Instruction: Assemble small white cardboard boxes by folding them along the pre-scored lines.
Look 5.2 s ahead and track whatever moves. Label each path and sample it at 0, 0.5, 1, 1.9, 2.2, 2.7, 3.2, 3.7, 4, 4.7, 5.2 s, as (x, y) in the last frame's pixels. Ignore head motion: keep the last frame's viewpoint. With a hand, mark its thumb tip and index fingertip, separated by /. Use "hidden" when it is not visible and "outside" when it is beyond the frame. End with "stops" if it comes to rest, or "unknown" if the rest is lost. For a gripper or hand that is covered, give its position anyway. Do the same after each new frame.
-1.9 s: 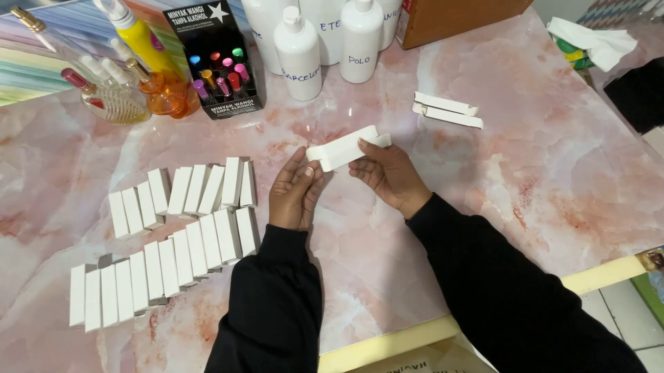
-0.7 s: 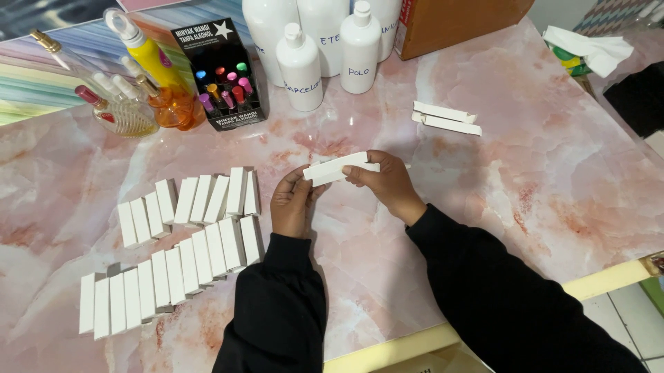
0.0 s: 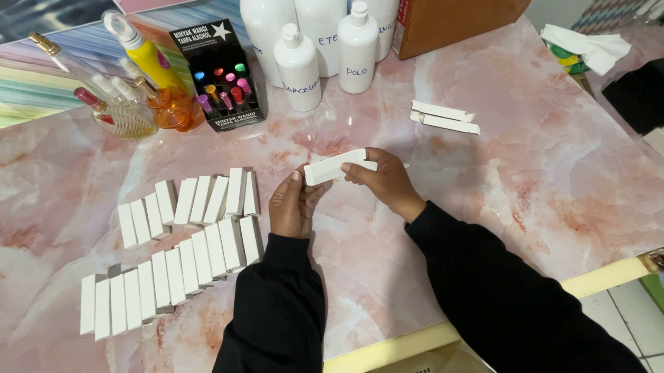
small white cardboard box: (338, 167) (339, 169) (333, 167) (349, 165) (350, 172) (352, 167) (342, 168) (343, 160) (343, 166) (330, 172) (336, 171)
left hand: (298, 175)/(305, 164) (310, 177)/(308, 167) (306, 175)/(306, 168) (329, 181)/(321, 171) (330, 182)/(323, 173) (324, 177)/(325, 173) (327, 177)/(321, 167) (306, 173)/(308, 162) (314, 177)/(308, 164) (298, 174)/(293, 163) (309, 177)/(300, 161)
right hand: (338, 163)/(344, 166) (341, 170)/(344, 169) (343, 179)/(347, 153) (337, 172)/(347, 176) (344, 178)/(339, 170) (337, 174)/(339, 167) (337, 166)/(343, 175) (359, 148)/(353, 146) (350, 160)/(349, 139) (344, 164)/(343, 156) (346, 159)/(348, 149)

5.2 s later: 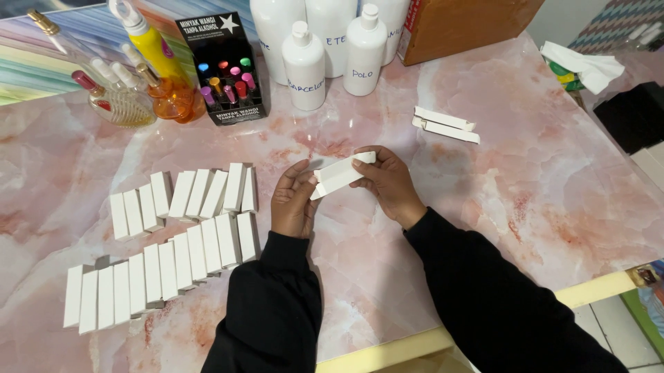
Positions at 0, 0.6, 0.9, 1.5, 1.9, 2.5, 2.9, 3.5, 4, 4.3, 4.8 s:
small white cardboard box: (341, 174) (343, 169) (338, 171) (335, 164) (327, 169) (324, 172) (331, 164) (325, 172) (321, 173) (328, 172) (337, 163)
left hand: (314, 179)/(305, 163) (315, 176)/(311, 160) (310, 173)/(305, 158) (309, 172)/(305, 167) (300, 170)/(299, 168) (302, 169)/(302, 166) (304, 169)/(292, 156) (318, 173)/(310, 159) (315, 173)/(302, 161) (319, 176)/(300, 166) (310, 175)/(305, 169)
right hand: (353, 163)/(355, 153) (361, 156)/(366, 144) (354, 161)/(358, 149) (358, 156)/(361, 143) (365, 150)/(354, 152) (348, 165)/(344, 165) (357, 159)/(354, 159) (350, 165)/(347, 166) (346, 169)/(345, 158) (350, 163)/(351, 159) (360, 157)/(361, 154)

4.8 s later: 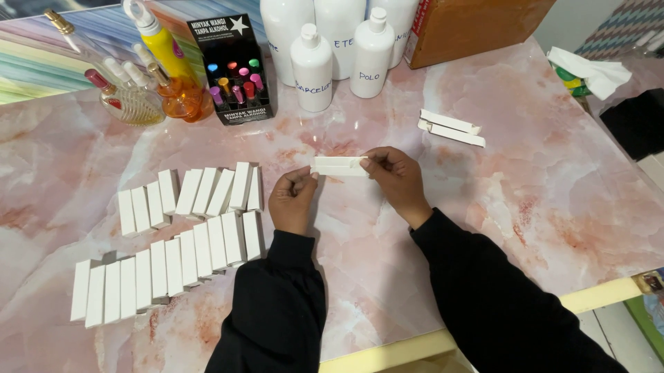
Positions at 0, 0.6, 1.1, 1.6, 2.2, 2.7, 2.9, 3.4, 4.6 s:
small white cardboard box: (340, 166) (321, 161) (326, 159) (333, 159) (331, 171) (331, 169) (337, 168) (321, 176) (333, 170)
left hand: (313, 178)/(308, 171) (300, 176)/(297, 173) (303, 176)/(299, 175) (311, 176)/(307, 173) (312, 173)/(305, 166) (311, 174)/(309, 170) (318, 174)/(312, 165) (311, 174)/(296, 154) (313, 175)/(307, 162)
right hand: (363, 159)/(365, 157) (351, 171)/(355, 157) (361, 165)/(359, 152) (355, 169)/(362, 158) (347, 177)/(350, 165) (359, 164)/(350, 159) (362, 159)/(360, 158) (338, 191)/(339, 175) (357, 168)/(354, 158)

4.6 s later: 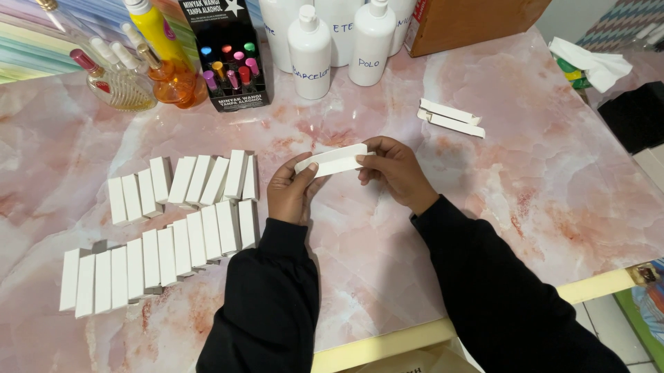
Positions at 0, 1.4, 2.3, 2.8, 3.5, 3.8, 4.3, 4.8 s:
small white cardboard box: (335, 161) (338, 164) (343, 162) (343, 167) (334, 165) (336, 181) (342, 177) (344, 166)
left hand: (315, 165)/(308, 152) (327, 169)/(321, 158) (324, 172)/(313, 147) (314, 165)/(308, 146) (320, 169)/(315, 159) (335, 182)/(331, 167) (327, 178)/(325, 160) (327, 177)/(316, 150)
right hand: (360, 159)/(357, 149) (352, 161)/(351, 152) (358, 160)/(358, 142) (354, 165)/(352, 154) (344, 176)/(343, 148) (347, 184)/(336, 163) (347, 177)/(343, 158) (355, 173)/(348, 151)

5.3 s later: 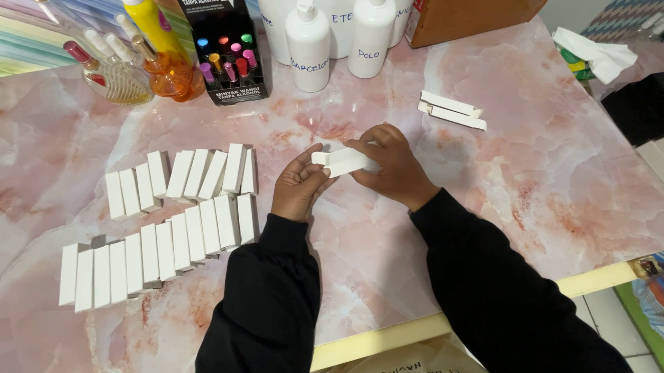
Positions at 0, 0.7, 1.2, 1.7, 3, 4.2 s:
small white cardboard box: (344, 162) (338, 173) (339, 163) (343, 152) (321, 156) (324, 157)
left hand: (329, 172)/(319, 145) (329, 172)/(330, 151) (324, 164)/(316, 154) (329, 165)/(323, 150) (314, 161)/(293, 139) (315, 162)/(293, 139)
right hand: (355, 167)/(347, 145) (343, 180)/(342, 164) (351, 163)/(354, 155) (364, 147)/(365, 140) (351, 157)/(349, 128) (366, 140)/(369, 130)

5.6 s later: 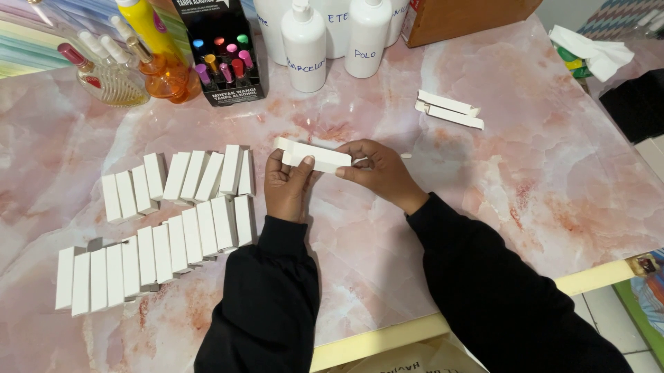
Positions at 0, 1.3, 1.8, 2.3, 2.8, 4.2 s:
small white cardboard box: (316, 156) (320, 161) (335, 158) (341, 171) (325, 171) (324, 164)
left hand: (311, 158)/(293, 147) (316, 161)/(306, 145) (325, 166)/(317, 151) (305, 171)/(323, 148) (321, 168)/(318, 150) (328, 168)/(323, 155)
right hand: (337, 174)/(339, 150) (333, 174)/(336, 153) (333, 175)/(340, 154) (333, 180)/(345, 166) (332, 184)/(340, 161) (355, 148)/(348, 128)

